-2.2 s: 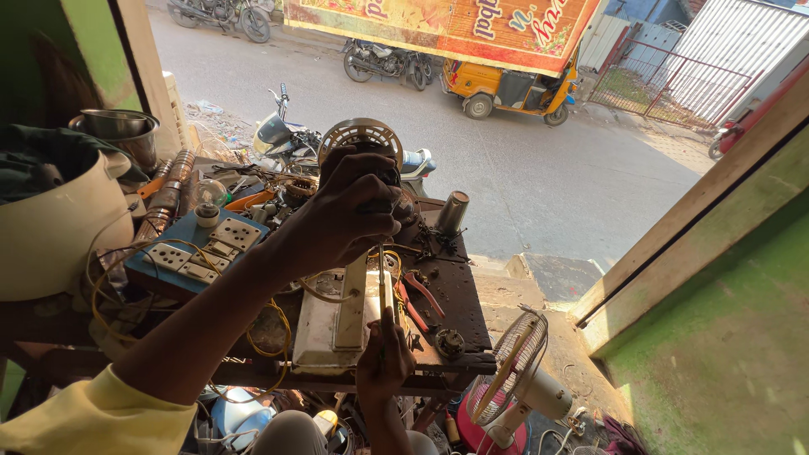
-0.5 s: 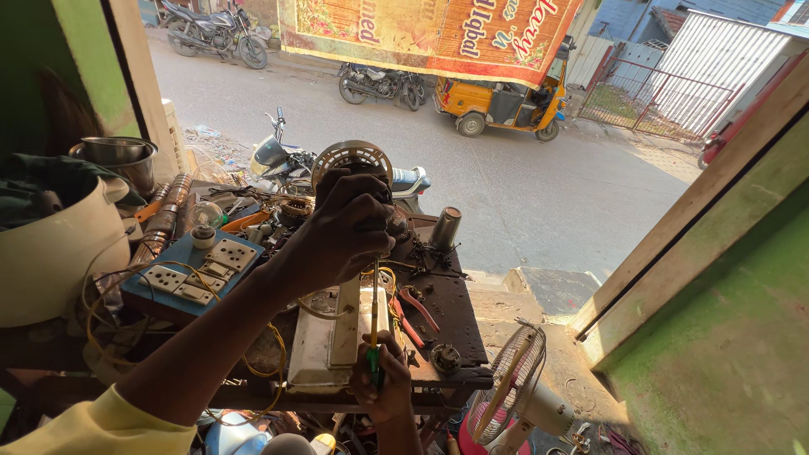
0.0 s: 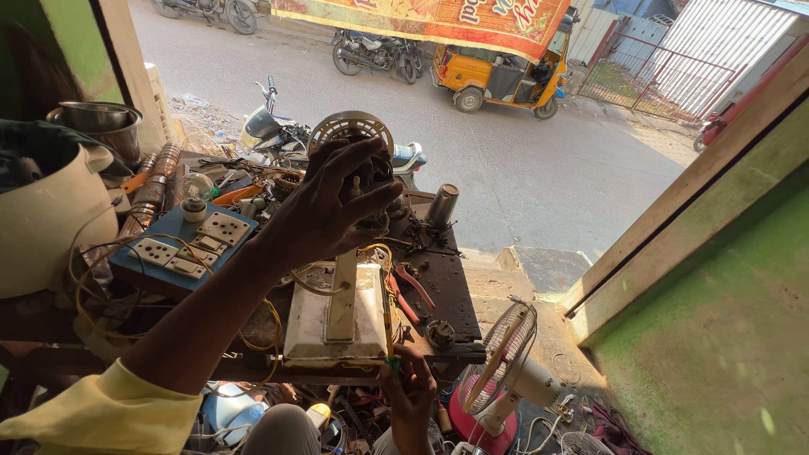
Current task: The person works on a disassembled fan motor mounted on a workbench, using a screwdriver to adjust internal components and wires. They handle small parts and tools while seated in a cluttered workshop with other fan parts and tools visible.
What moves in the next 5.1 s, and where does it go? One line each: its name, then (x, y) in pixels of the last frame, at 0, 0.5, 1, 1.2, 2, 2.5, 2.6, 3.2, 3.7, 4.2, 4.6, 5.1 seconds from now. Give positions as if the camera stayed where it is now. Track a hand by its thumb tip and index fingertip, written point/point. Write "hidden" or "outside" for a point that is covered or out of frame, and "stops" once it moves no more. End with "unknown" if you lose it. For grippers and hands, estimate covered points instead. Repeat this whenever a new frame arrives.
disassembled table fan with motor and cream stand: (346, 259) (351, 218) (355, 196) (356, 193) (361, 199) (360, 196) (358, 201) (359, 199) (356, 203) (359, 202) (358, 210) (359, 209)
green-handled screwdriver: (389, 339) (397, 265) (383, 222) (383, 212) (386, 214) (381, 210) (378, 219) (382, 212) (379, 224) (381, 219) (379, 231) (378, 227)
left hand: (388, 236)/(403, 190) (384, 173)/(381, 136) (388, 141)/(380, 100) (388, 140)/(380, 100) (391, 139)/(381, 102) (389, 139)/(380, 103) (387, 142)/(377, 108) (389, 144)/(379, 106) (390, 150)/(380, 113) stops
right hand: (385, 364)/(388, 351) (395, 300)/(405, 280) (379, 249)/(390, 227) (378, 239)/(389, 218) (389, 241)/(385, 221) (380, 241)/(385, 222) (383, 241)/(385, 223) (379, 242)/(389, 224) (380, 249)/(380, 225) (377, 252)/(387, 234) (381, 257)/(374, 244) (372, 252)/(381, 239)

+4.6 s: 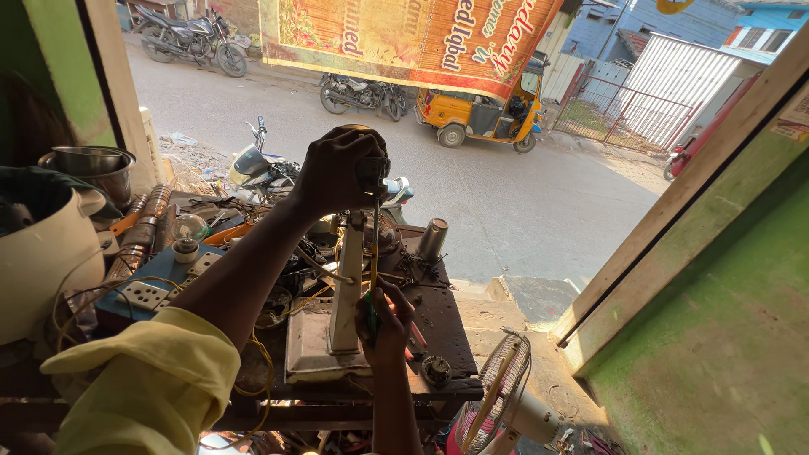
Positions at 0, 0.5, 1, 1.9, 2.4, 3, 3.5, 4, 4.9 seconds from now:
disassembled table fan with motor and cream stand: (353, 244) (353, 243) (355, 246) (355, 255) (353, 260) (346, 285) (352, 270) (355, 267) (357, 264)
green-handled screwdriver: (374, 265) (373, 261) (368, 271) (376, 287) (378, 293) (472, 334) (442, 329) (442, 324) hidden
left hand: (385, 188)/(378, 154) (387, 187)/(377, 151) (388, 195)/(381, 160) (390, 210)/(384, 172) (393, 226)/(389, 185) (379, 265)/(388, 211) (290, 324)/(262, 279) (359, 345)/(336, 289) (373, 327)/(351, 295)
right hand: (377, 292)/(369, 278) (368, 286)/(377, 273) (373, 296)/(365, 287) (367, 311)/(377, 295) (373, 326)/(381, 307) (463, 335)/(472, 331) (455, 336)/(462, 329) (462, 349)/(475, 333) (426, 311)/(413, 293)

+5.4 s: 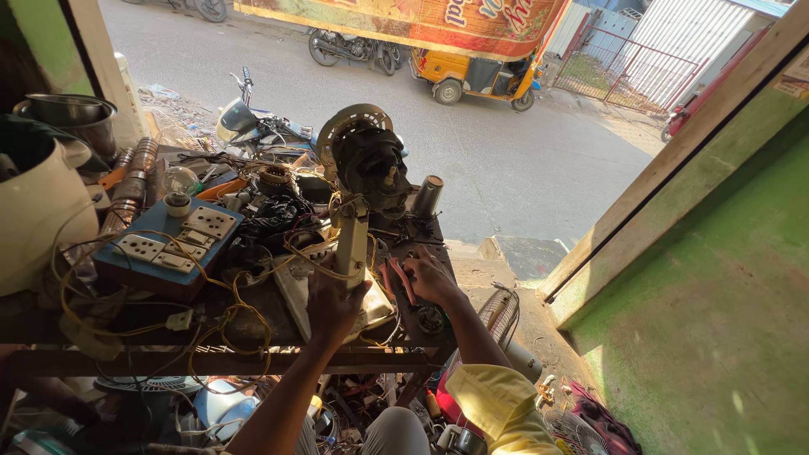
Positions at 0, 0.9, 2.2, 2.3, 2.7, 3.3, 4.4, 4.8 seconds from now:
black electrical tape roll: hidden (420, 296) (375, 357) (370, 356) (365, 358) (358, 366) (354, 377) (354, 377)
left hand: (371, 284)/(339, 254) (338, 307)/(326, 285) (370, 382)/(358, 339) (366, 375)/(355, 334) (356, 354)/(363, 340) (369, 386)/(361, 343) (364, 390)/(361, 360) (366, 386)/(359, 361)
right hand: (409, 283)/(407, 273) (411, 319)/(417, 304) (384, 380)/(389, 363) (383, 377)/(386, 363) (379, 370)/(385, 357) (380, 369)/(378, 355) (377, 382)/(377, 370) (377, 383)/(376, 371)

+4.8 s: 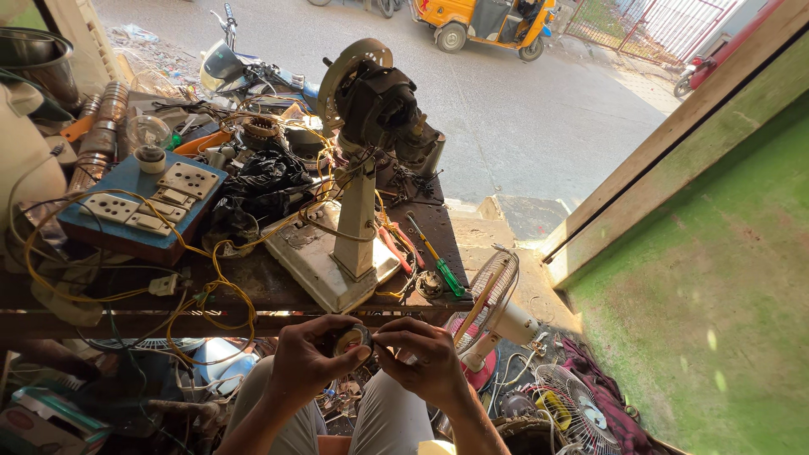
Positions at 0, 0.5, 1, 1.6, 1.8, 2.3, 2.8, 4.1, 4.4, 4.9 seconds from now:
black electrical tape roll: (353, 344) (352, 346) (351, 347) (353, 356) (352, 357) (353, 356) (354, 359) (354, 356) (355, 370) (362, 361)
left hand: (365, 353)/(358, 327) (363, 359)/(360, 328) (360, 358)/(360, 332) (363, 371)/(361, 335) (364, 373)/(361, 336) (367, 371)/(359, 332) (370, 381)/(362, 331) (357, 363)/(364, 346) (359, 361)/(371, 357) (361, 338)/(376, 356)
right hand: (377, 350)/(376, 339) (377, 352)/(381, 343) (375, 359)/(379, 349) (377, 360)/(375, 349) (378, 357)/(377, 351) (378, 362)/(377, 349) (380, 364)/(384, 354) (372, 368)/(375, 361) (371, 380)/(377, 375) (378, 366)/(380, 358)

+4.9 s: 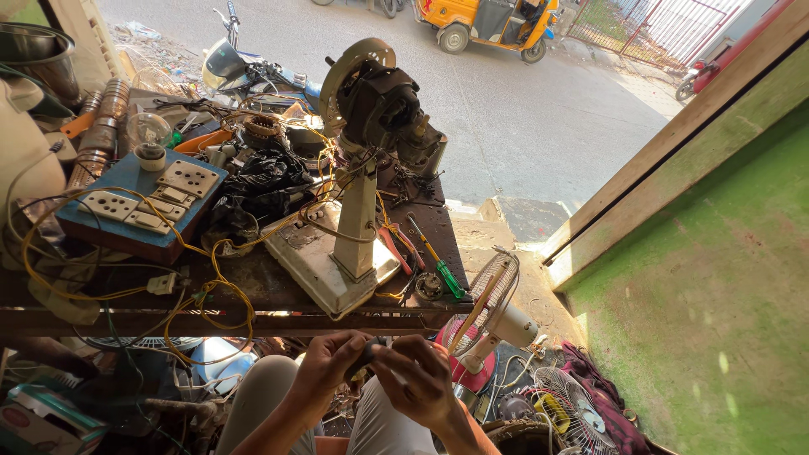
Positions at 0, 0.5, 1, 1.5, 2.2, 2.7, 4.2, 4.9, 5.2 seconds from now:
black electrical tape roll: (360, 358) (352, 341) (357, 349) (354, 350) (339, 343) (333, 322) (439, 180) (451, 176) (453, 173)
left hand: (359, 334)/(375, 353) (346, 326)/(362, 329) (347, 326)/(369, 345) (335, 316)/(362, 347) (328, 327)/(357, 338) (323, 326)/(339, 304) (408, 200)/(418, 174) (409, 191)/(415, 181) (412, 194)/(417, 185)
right hand: (376, 363)/(378, 354) (377, 361)/(380, 352) (371, 373)/(370, 364) (375, 358)/(406, 361) (416, 321)/(417, 309) (393, 342)/(397, 333) (415, 197)/(428, 187) (431, 198)/(443, 184) (429, 194)/(444, 180)

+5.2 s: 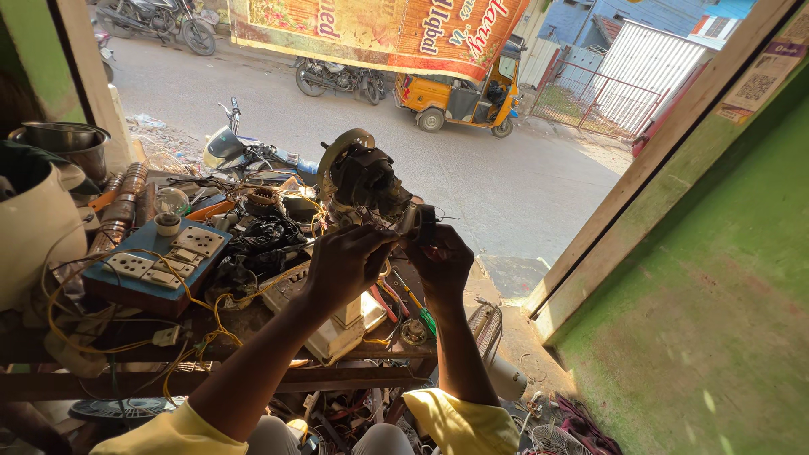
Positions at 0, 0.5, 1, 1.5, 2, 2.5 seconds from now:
black electrical tape roll: (423, 225) (416, 229) (398, 248) (408, 255) (407, 236) (388, 253)
right hand: (405, 243)/(417, 231) (404, 245)/(405, 238) (400, 259)/(409, 251) (398, 272)/(429, 222) (395, 249)/(416, 224) (387, 269)/(403, 257)

